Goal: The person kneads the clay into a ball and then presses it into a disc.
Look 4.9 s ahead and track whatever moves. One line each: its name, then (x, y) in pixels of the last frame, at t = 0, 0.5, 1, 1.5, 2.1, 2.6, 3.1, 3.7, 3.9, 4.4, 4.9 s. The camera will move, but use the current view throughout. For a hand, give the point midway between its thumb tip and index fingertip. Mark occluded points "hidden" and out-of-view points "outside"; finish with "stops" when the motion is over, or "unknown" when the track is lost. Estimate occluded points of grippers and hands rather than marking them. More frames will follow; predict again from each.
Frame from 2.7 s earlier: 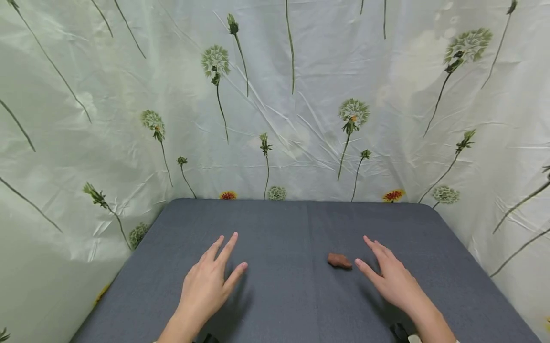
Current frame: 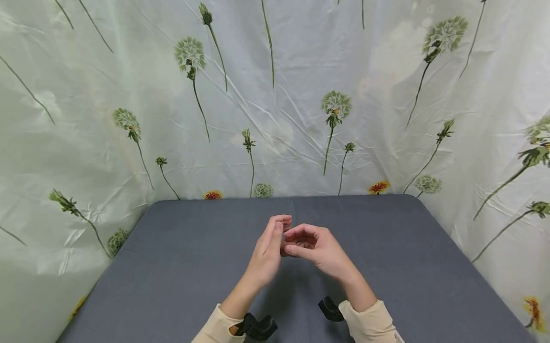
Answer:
brown lump of clay: (288, 249) (287, 246) hidden hidden hidden (292, 255) (298, 254) (305, 252) (282, 253) (303, 249) (272, 248)
left hand: (284, 222) (277, 217) (281, 223) (277, 219) (262, 214) (283, 220) (255, 206) (288, 224) (266, 211) (286, 221) (255, 204)
right hand: (282, 244) (286, 218) (285, 223) (284, 225) (276, 227) (292, 217) (270, 234) (302, 210) (281, 224) (305, 211) (278, 223)

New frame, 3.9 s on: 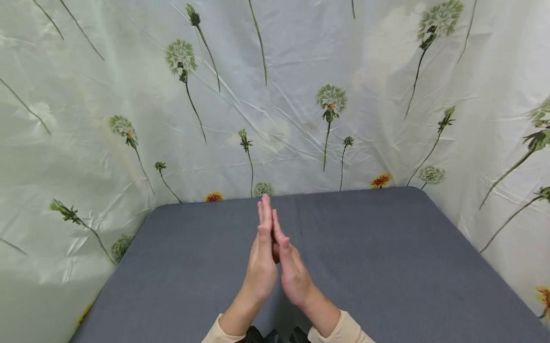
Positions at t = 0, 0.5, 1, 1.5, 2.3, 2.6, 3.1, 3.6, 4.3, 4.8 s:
brown lump of clay: (276, 253) (298, 250) (266, 250) (297, 246) (303, 248) (277, 248) (303, 245) (273, 246) (282, 242) (292, 240)
left hand: (261, 211) (282, 220) (250, 205) (281, 219) (287, 223) (262, 211) (288, 224) (254, 209) (260, 210) (276, 217)
right hand: (277, 223) (299, 209) (274, 223) (303, 204) (305, 203) (280, 220) (307, 203) (277, 224) (285, 216) (298, 208)

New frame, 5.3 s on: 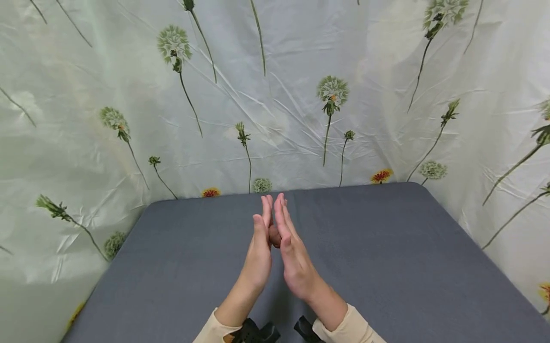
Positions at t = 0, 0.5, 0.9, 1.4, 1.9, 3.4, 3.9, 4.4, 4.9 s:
brown lump of clay: (275, 236) (297, 233) (273, 232) (284, 234) hidden (265, 234) (275, 234) (281, 233) (253, 237)
left hand: (262, 205) (279, 216) (261, 204) (265, 209) (282, 213) (256, 204) (256, 206) (263, 208) (236, 198)
right hand: (282, 214) (297, 202) (276, 216) (286, 210) (286, 208) (268, 222) (278, 212) (286, 207) (259, 228)

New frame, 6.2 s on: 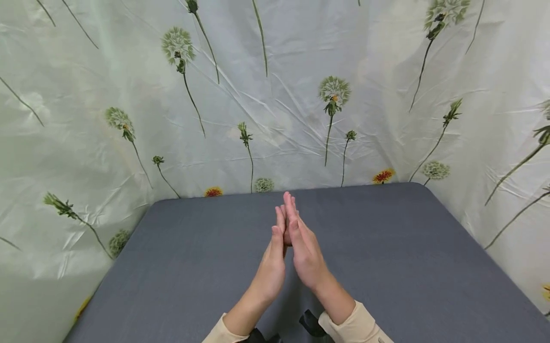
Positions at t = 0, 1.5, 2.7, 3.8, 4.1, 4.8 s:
brown lump of clay: (288, 238) (262, 245) (282, 243) (271, 244) (268, 244) (282, 245)
left hand: (275, 215) (252, 206) (271, 214) (271, 211) (251, 205) (269, 214)
right hand: (285, 210) (261, 226) (280, 213) (276, 214) (269, 221) (279, 213)

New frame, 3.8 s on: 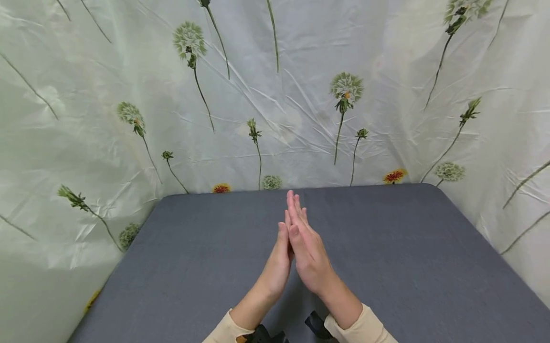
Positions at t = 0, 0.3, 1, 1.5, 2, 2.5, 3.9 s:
brown lump of clay: (280, 243) (277, 243) (291, 244) (286, 245) (280, 245) (265, 243) (277, 247)
left hand: (280, 209) (260, 202) (278, 212) (259, 203) (267, 203) (255, 197) (265, 205)
right hand: (286, 212) (278, 219) (288, 212) (266, 226) (278, 215) (263, 231) (281, 218)

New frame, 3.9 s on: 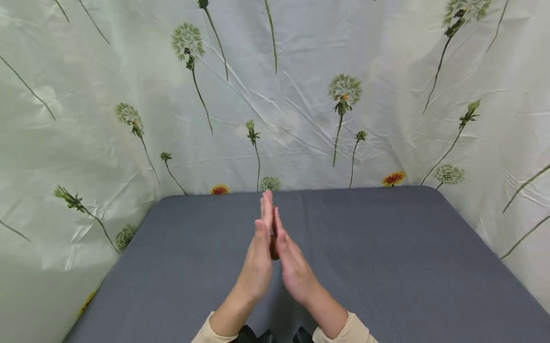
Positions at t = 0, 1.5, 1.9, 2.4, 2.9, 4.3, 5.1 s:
brown lump of clay: (274, 249) hidden (280, 245) (273, 249) (268, 248) (286, 247) (292, 247)
left hand: (262, 206) (267, 206) (264, 207) (266, 206) (254, 202) (268, 215) (273, 220)
right hand: (278, 219) (272, 223) (282, 216) (274, 225) (273, 225) (285, 214) (289, 211)

